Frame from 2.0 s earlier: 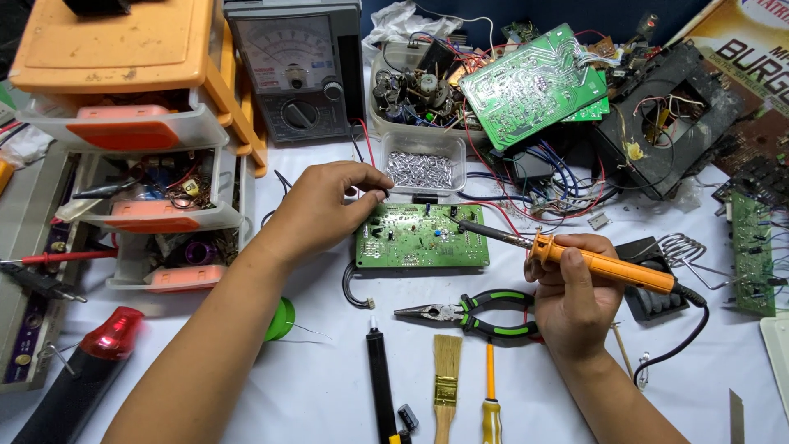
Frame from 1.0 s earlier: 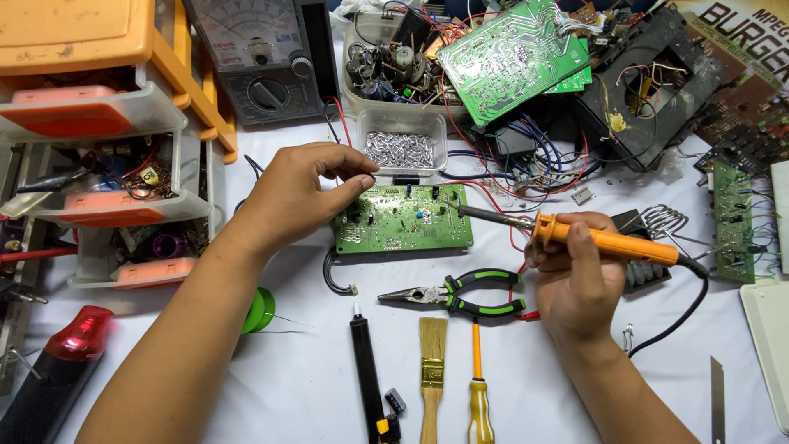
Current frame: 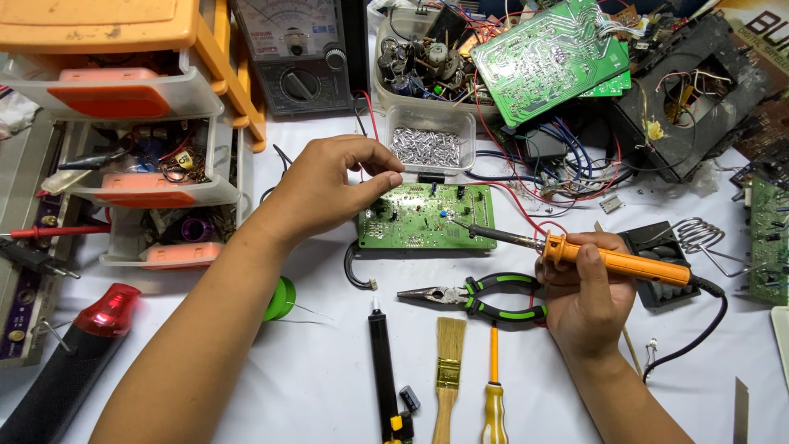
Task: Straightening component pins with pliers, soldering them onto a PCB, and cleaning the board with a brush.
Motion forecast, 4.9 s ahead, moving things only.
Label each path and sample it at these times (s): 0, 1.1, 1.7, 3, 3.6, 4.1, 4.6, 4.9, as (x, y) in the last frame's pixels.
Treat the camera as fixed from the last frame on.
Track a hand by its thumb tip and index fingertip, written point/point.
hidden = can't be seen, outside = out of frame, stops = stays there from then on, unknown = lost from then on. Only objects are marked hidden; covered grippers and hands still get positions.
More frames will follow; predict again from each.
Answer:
orange soldering iron: (584, 255) (595, 258) (605, 273) (564, 274) (561, 277) (554, 292) stops
small black electronic component: hidden (417, 188) (434, 220) hidden hidden hidden hidden hidden
left hand: (394, 180)/(400, 171) (407, 191)/(421, 181) (428, 220)/(442, 218) (429, 226)/(446, 229) stops
right hand: (588, 249)/(576, 241) (601, 249)/(588, 242) (603, 266)/(591, 258) (562, 270)/(556, 261) (557, 272)/(552, 265) (546, 283)/(546, 275) stops

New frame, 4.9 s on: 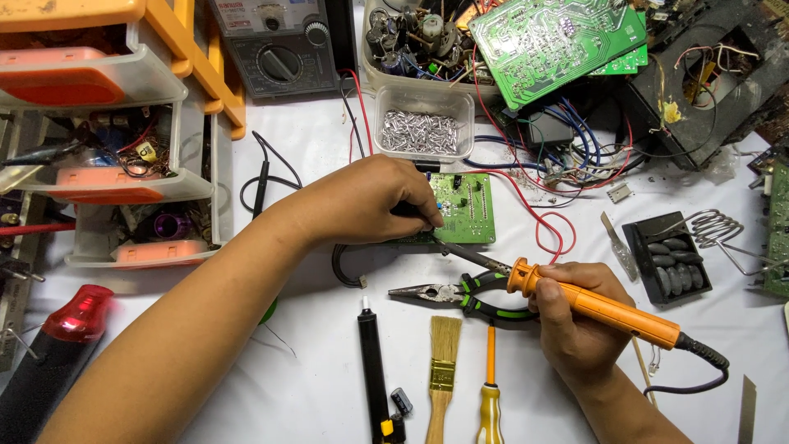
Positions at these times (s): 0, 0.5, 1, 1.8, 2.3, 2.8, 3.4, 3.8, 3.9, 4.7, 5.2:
orange soldering iron: (557, 292) (556, 292) (557, 293) (558, 292) (571, 286) (576, 283) (573, 283) (569, 284) (569, 284) (562, 286) (559, 288)
left hand: (424, 223)/(442, 227) (424, 222)/(442, 226) (425, 223)/(441, 229) (424, 222)/(442, 227) (425, 218)/(443, 217) (435, 214)/(442, 213) (425, 212)/(440, 210) (432, 225)/(438, 221) stops
right hand: (549, 280)/(550, 274) (550, 280)/(550, 274) (549, 280)/(550, 275) (549, 279)/(551, 275) (564, 271)/(563, 271) (570, 269)/(568, 267) (567, 266)/(563, 269) (562, 269)/(560, 270) (560, 269)/(558, 271) (553, 273)/(552, 271) (551, 274)/(550, 272)

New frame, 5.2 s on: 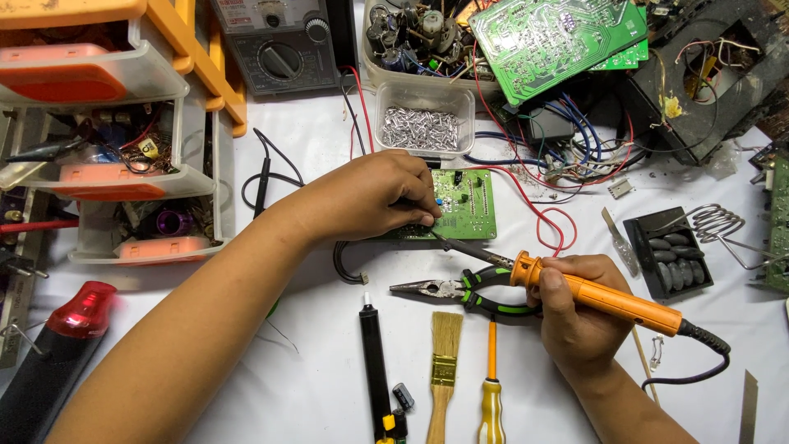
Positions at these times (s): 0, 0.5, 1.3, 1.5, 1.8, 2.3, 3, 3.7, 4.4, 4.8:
orange soldering iron: (560, 282) (561, 283) (561, 282) (561, 282) (560, 282) (561, 282) (560, 282) (558, 282) (571, 295) (537, 323)
right hand: (551, 269)/(551, 267) (553, 268)/(553, 267) (554, 267)/(553, 268) (553, 268)/(553, 269) (552, 268)/(553, 270) (553, 267)/(552, 268) (552, 267)/(553, 268) (550, 267)/(552, 269) (566, 286)/(566, 276) (519, 312)/(524, 302)

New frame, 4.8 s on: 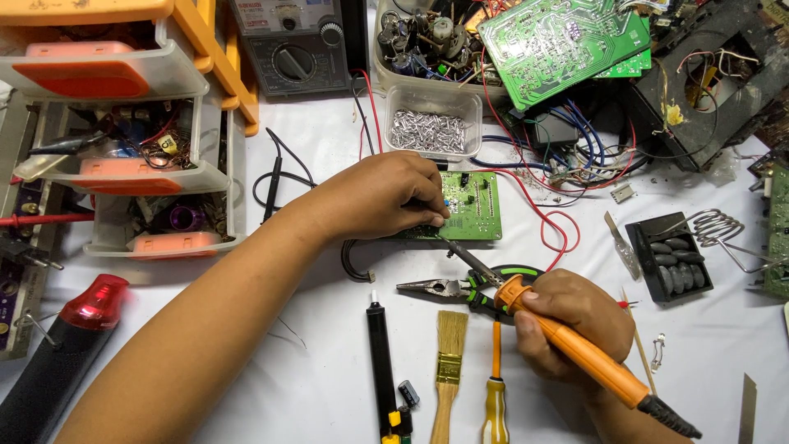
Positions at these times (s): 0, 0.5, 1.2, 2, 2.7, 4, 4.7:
orange soldering iron: (542, 322) (526, 326) (527, 329) (530, 327) (536, 324) (545, 317) (543, 318)
right hand: (525, 310)/(530, 301) (510, 315)/(516, 303) (509, 319)/(516, 306) (513, 317)/(519, 304) (519, 307)/(525, 298) (527, 303)/(532, 296) (527, 301)/(530, 296)

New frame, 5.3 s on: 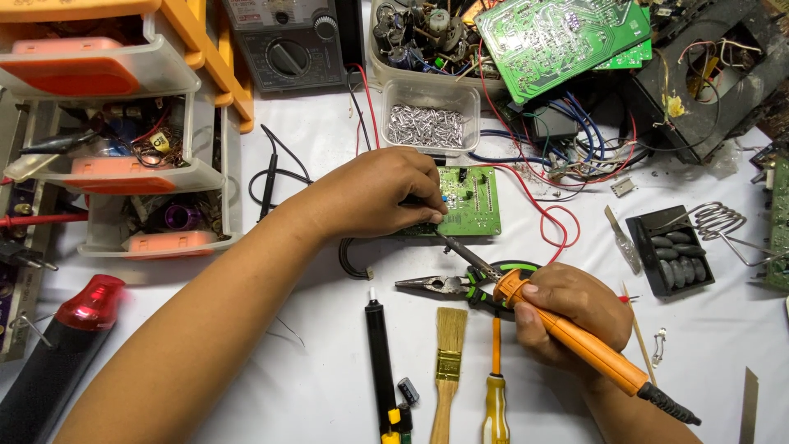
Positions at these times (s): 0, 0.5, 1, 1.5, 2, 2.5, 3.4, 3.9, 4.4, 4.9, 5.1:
orange soldering iron: (542, 314) (552, 319) (572, 319) (606, 304) (616, 285) (604, 285) (597, 285) (587, 284) (571, 288) (559, 292) (559, 294)
green solder wire spool: hidden hidden hidden (254, 296) (254, 296) (268, 294) (281, 296) (367, 237) (383, 253) (389, 258) (391, 260)
left hand: (439, 219)/(443, 214) (440, 219)/(444, 214) (441, 219)/(450, 212) (436, 154)/(444, 137) (278, 336)/(294, 296) (271, 316)/(285, 293) (293, 318)/(303, 268) (381, 249)/(394, 217) (391, 254)/(406, 236) (381, 260)/(404, 246) (399, 264)/(411, 244)
right hand: (526, 300)/(530, 294) (536, 306)/(540, 300) (558, 303)/(560, 298) (594, 286)/(597, 282) (610, 272)/(612, 270) (597, 274)/(596, 269) (585, 272)/(585, 268) (589, 274)/(581, 267) (564, 276)/(560, 269) (545, 280)/(544, 274) (545, 283)/(542, 275)

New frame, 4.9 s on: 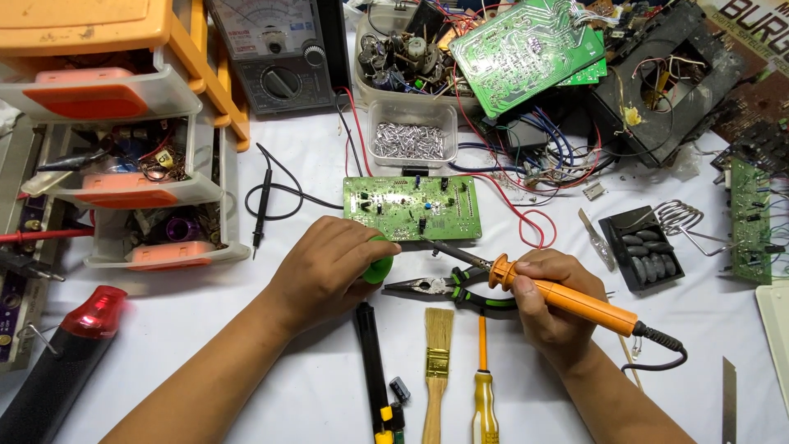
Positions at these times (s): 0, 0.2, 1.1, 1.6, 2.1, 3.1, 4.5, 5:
green solder wire spool: (377, 261) (379, 263) (380, 260) (379, 261) (380, 261) (381, 258) (340, 229) (340, 229)
left hand: (369, 264)/(390, 248) (387, 267)/(396, 246) (387, 267)/(397, 244) (390, 264)/(398, 245) (392, 265)/(399, 245) (389, 260)/(400, 241) (367, 233)/(355, 209) (369, 234)/(356, 210)

